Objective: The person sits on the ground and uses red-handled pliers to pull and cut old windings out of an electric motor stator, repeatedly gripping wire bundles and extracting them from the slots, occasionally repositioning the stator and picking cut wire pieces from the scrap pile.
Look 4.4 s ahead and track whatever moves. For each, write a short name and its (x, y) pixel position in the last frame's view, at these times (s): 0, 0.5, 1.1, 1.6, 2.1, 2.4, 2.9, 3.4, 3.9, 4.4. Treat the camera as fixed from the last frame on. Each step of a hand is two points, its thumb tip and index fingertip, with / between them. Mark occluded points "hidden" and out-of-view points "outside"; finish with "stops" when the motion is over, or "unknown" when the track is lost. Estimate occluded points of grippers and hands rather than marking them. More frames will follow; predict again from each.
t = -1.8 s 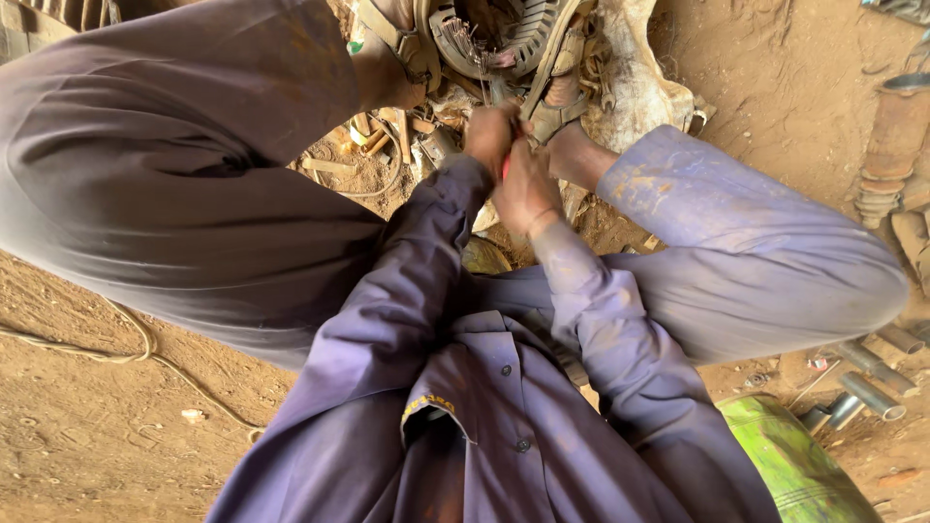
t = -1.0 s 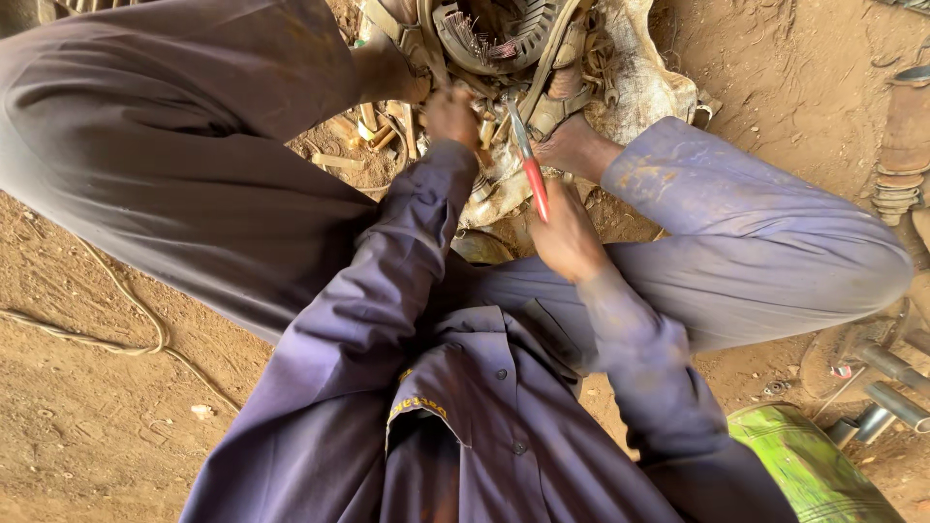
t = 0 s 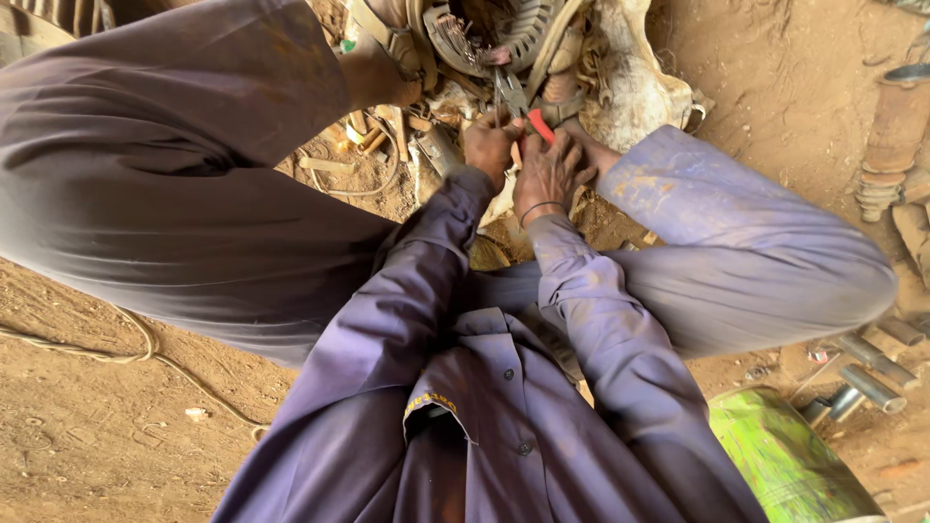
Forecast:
red-handled pliers: (525, 115) (516, 126) (564, 184) (532, 194) (516, 120) (513, 129) (505, 127) (508, 130) (533, 180) (533, 168)
bundle of copper wire strands: (496, 102) hidden hidden hidden (487, 95) (485, 99) (481, 97) (491, 82) (482, 70) (474, 58)
left hand: (521, 116)/(518, 108) (530, 106)/(534, 118) (582, 177)/(581, 158) (472, 68)/(491, 83) (501, 102)/(509, 116) (512, 113)/(512, 117) (506, 123)/(501, 119) (515, 93)/(512, 107) (545, 130)/(546, 148) (495, 51)/(512, 68)
right hand: (528, 154)/(535, 142) (521, 172)/(539, 138) (554, 249)/(580, 191) (548, 246)/(546, 234) (524, 173)/(527, 153) (509, 176)/(515, 156) (486, 174)/(495, 169) (499, 174)/(530, 139) (522, 209)/(547, 169) (526, 225)/(549, 193)

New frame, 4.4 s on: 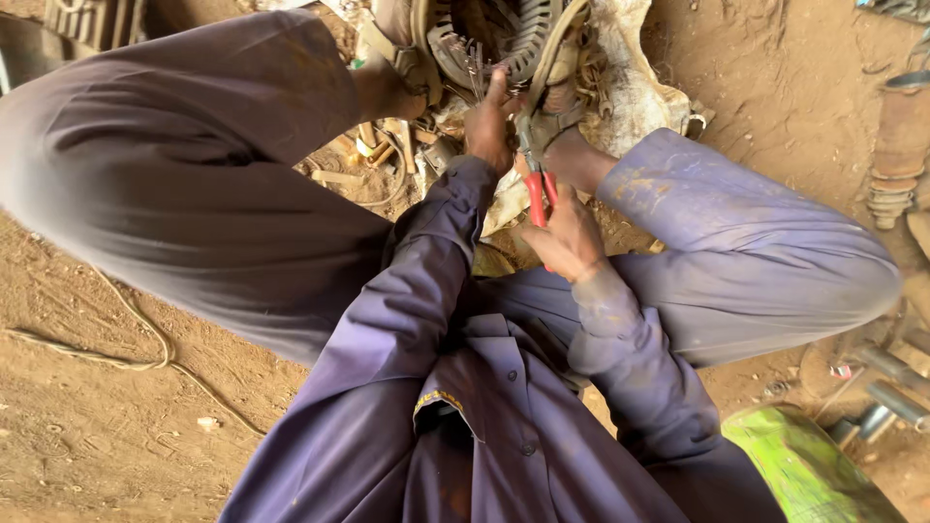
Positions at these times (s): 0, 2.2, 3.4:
red-handled pliers: (535, 176) (582, 183) (508, 155)
left hand: (498, 68)/(514, 85) outside (501, 151)/(503, 164)
right hand: (528, 230)/(550, 200) (565, 254)/(583, 187) (519, 171)/(521, 167)

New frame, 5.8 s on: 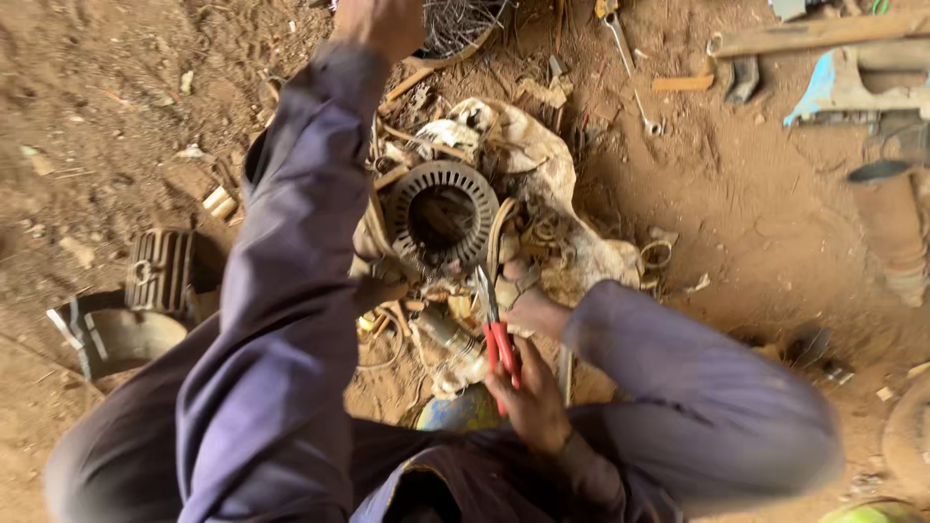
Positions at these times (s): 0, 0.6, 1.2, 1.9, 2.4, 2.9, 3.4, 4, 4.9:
red-handled pliers: (494, 331) (491, 326) (470, 292) (457, 291) (473, 283) (473, 285) (476, 289) (479, 297) (493, 321)
left hand: (411, 17)/outside (483, 334)/(493, 334) (470, 311)/(471, 313) (459, 308)/(451, 308) (480, 308)/(479, 304) (477, 286)/(486, 284) (479, 269)/(486, 274) (499, 289)/(504, 296) (461, 251)/(474, 252)
right hand: (489, 376)/(494, 347) (507, 343)/(497, 341) (483, 305)/(481, 299) (472, 306)/(463, 310) (494, 293)/(488, 290) (476, 329)/(498, 293) (475, 334)/(506, 295) (489, 338)/(512, 301) (511, 364)/(526, 336)

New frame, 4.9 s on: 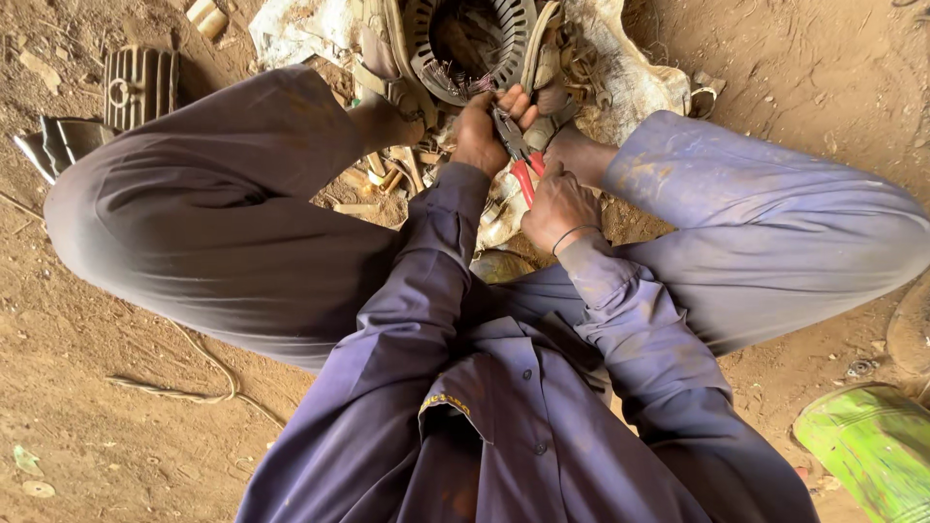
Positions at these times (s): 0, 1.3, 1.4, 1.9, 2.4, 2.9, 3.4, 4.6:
red-handled pliers: (522, 158) (691, 158) (661, 159) (472, 185) (485, 179) stops
bundle of copper wire strands: hidden (442, 7) (463, 31) (407, 24) (274, 8) (327, 37) (343, 38) (461, 41)
left hand: (486, 87)/(501, 86) (438, 41)/(434, 48) (450, 53)/(444, 64) (462, 73)/(452, 81) (325, 72)/(325, 76) (365, 90)/(361, 89) (380, 86)/(373, 99) (451, 78)/(440, 87)
right hand: (539, 205)/(558, 175) (648, 207)/(669, 153) (626, 212)/(648, 155) (483, 208)/(495, 178) (468, 106)/(478, 85) (474, 95)/(478, 79) (473, 90)/(485, 78) (529, 97)/(528, 94)

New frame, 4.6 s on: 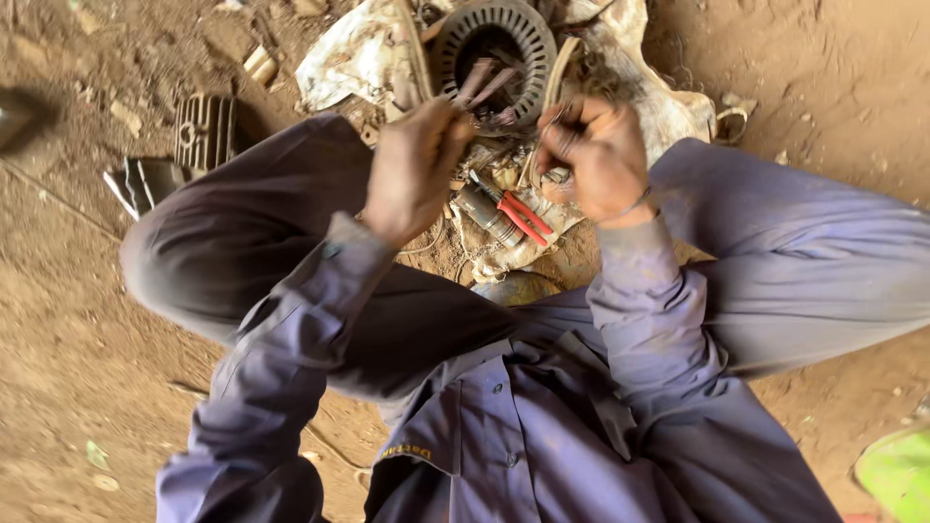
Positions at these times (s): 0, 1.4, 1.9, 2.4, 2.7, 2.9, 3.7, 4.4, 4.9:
left hand: (468, 122)/(457, 129) outside unknown
right hand: (547, 133)/(545, 130) (719, 218)/(744, 155) unknown

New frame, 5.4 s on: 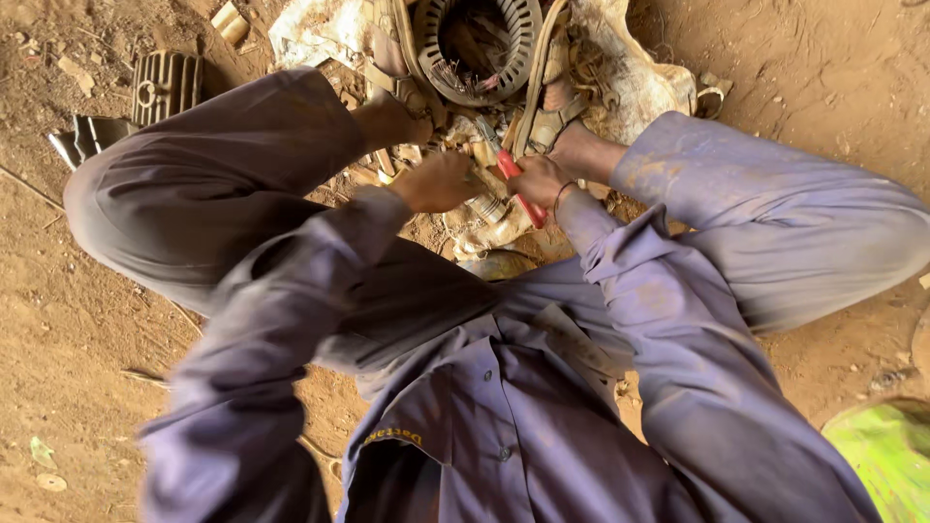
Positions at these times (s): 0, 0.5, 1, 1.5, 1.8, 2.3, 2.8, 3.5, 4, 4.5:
red-handled pliers: (507, 166) (501, 146) (503, 138) (510, 130) (507, 130) (500, 139) (504, 137) (518, 125) (518, 127) (509, 125)
left hand: (487, 181)/(463, 183) (504, 151)/(493, 151) (502, 149)/(494, 141) (507, 142)/(500, 140) (504, 143)/(497, 144) (508, 134)/(504, 141) (513, 108)/(517, 111) (524, 101)/(527, 97) (535, 104)/(540, 111) (522, 105)/(531, 119)
right hand: (506, 190)/(518, 184) (507, 186)/(522, 170) (504, 179)/(520, 174) (519, 187)/(526, 160) (516, 182)/(527, 147) (496, 185)/(528, 149) (507, 173)/(527, 147) (521, 157)/(540, 141) (517, 155)/(542, 131) (516, 163)/(535, 147)

